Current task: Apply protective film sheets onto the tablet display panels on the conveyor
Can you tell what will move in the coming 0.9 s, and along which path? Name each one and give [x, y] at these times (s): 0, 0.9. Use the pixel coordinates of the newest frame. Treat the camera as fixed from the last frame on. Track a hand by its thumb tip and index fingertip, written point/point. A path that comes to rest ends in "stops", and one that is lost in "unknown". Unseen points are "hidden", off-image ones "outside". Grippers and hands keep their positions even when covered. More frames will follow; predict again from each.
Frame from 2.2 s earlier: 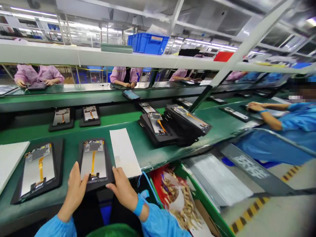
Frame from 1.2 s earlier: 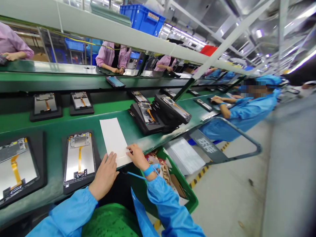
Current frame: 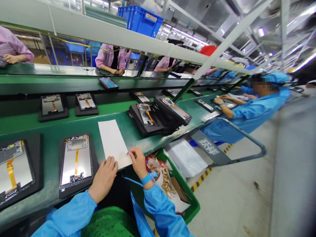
left hand: [114, 172]/[117, 162] [64, 164]/[73, 155]
right hand: [131, 152]/[130, 153] [76, 146]/[76, 148]

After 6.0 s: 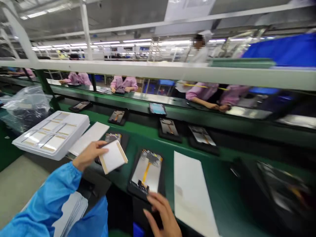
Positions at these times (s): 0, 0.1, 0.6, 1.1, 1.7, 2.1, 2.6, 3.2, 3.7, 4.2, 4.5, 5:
white square sheet with black edge: [113, 157] [136, 192] [159, 203] [163, 214] [168, 217] [170, 209] [173, 211] outside [177, 226] [124, 173] [127, 174] [146, 175]
tan adhesive backing strips: [122, 152] [148, 187] [171, 208] [179, 227] [182, 225] [168, 215] [165, 216] hidden hidden hidden hidden hidden
left hand: [107, 148]/[108, 144] [135, 181]/[135, 177] [159, 199]/[160, 192] [166, 211]/[167, 202] [170, 215]/[172, 204] [169, 200]/[171, 191] [170, 194]/[178, 197] [177, 208]/[190, 216] [164, 216]/[160, 196] [122, 170]/[117, 158] [124, 168]/[121, 160] [144, 170]/[140, 163]

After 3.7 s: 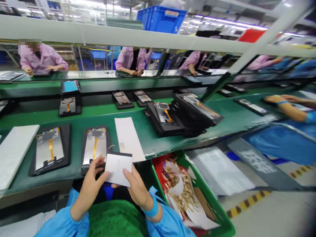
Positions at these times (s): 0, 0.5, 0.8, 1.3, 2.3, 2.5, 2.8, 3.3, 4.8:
tablet panel with orange cable on black foam pad: [95, 147] [95, 147] [95, 147] [95, 147] [95, 147] [95, 147] [95, 147] [95, 147] [108, 129]
white square sheet with black edge: [118, 169] [75, 163] [79, 163] [98, 153] [97, 152] [98, 152] [98, 152] [98, 152] [108, 132]
left hand: [109, 170]/[106, 158] [65, 161]/[61, 152] [70, 158]/[69, 151] [91, 147]/[89, 142] [88, 148]/[90, 143] [88, 148]/[90, 143] [88, 149]/[91, 143] [88, 149]/[90, 144] [100, 126]/[95, 123]
right hand: [122, 169]/[117, 159] [96, 150]/[95, 151] [94, 148]/[97, 150] [105, 140]/[103, 139] [105, 156]/[102, 151] [105, 157]/[102, 151] [105, 157]/[101, 152] [106, 156]/[101, 150] [135, 134]/[133, 125]

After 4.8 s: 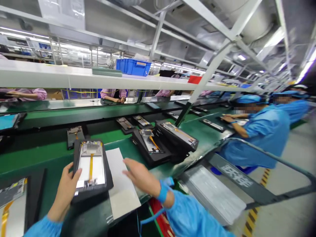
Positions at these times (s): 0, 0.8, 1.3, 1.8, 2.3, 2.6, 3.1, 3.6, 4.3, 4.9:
tablet panel with orange cable on black foam pad: [91, 167] [110, 128] stops
tablet panel with orange cable on black foam pad: [125, 124] [110, 132] [98, 139] [76, 206] [77, 203] stops
white square sheet with black edge: [91, 170] [111, 129] stops
left hand: [81, 167]/[75, 163] [102, 143]/[104, 140] unknown

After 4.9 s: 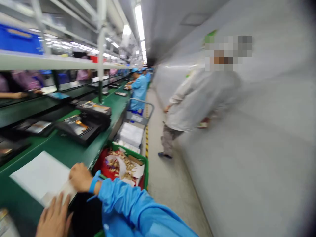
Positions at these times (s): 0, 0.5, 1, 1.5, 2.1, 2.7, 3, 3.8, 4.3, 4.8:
white square sheet with black edge: hidden hidden hidden hidden hidden hidden hidden hidden outside [35, 223]
small translucent tape piece: hidden [70, 177] [17, 216] outside outside hidden hidden hidden hidden hidden
tan adhesive backing strips: hidden hidden hidden hidden hidden hidden hidden hidden [37, 207] [46, 200]
left hand: [67, 210]/[70, 195] [66, 211]/[70, 191] outside/[54, 214] outside outside outside outside unknown
right hand: [72, 180]/[71, 181] [71, 176]/[69, 178] [22, 205]/[22, 200] outside outside outside unknown

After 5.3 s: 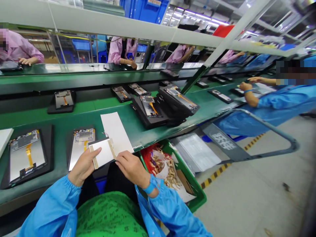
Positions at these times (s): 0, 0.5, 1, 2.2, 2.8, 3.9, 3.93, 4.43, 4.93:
white square sheet with black edge: [103, 153] [106, 160] [105, 152] [110, 160] [52, 175] [83, 152] stops
tan adhesive backing strips: [112, 149] [133, 140] [102, 159] hidden hidden hidden hidden hidden hidden
left hand: [103, 148]/[105, 142] [106, 153]/[109, 146] [102, 145]/[105, 138] [105, 154]/[111, 145] [47, 174]/[46, 165] [78, 153]/[77, 142] stops
right hand: [119, 161]/[115, 161] [138, 142]/[137, 143] [108, 169]/[102, 168] [110, 175]/[113, 154] [85, 168]/[82, 160] [91, 161]/[88, 153] stops

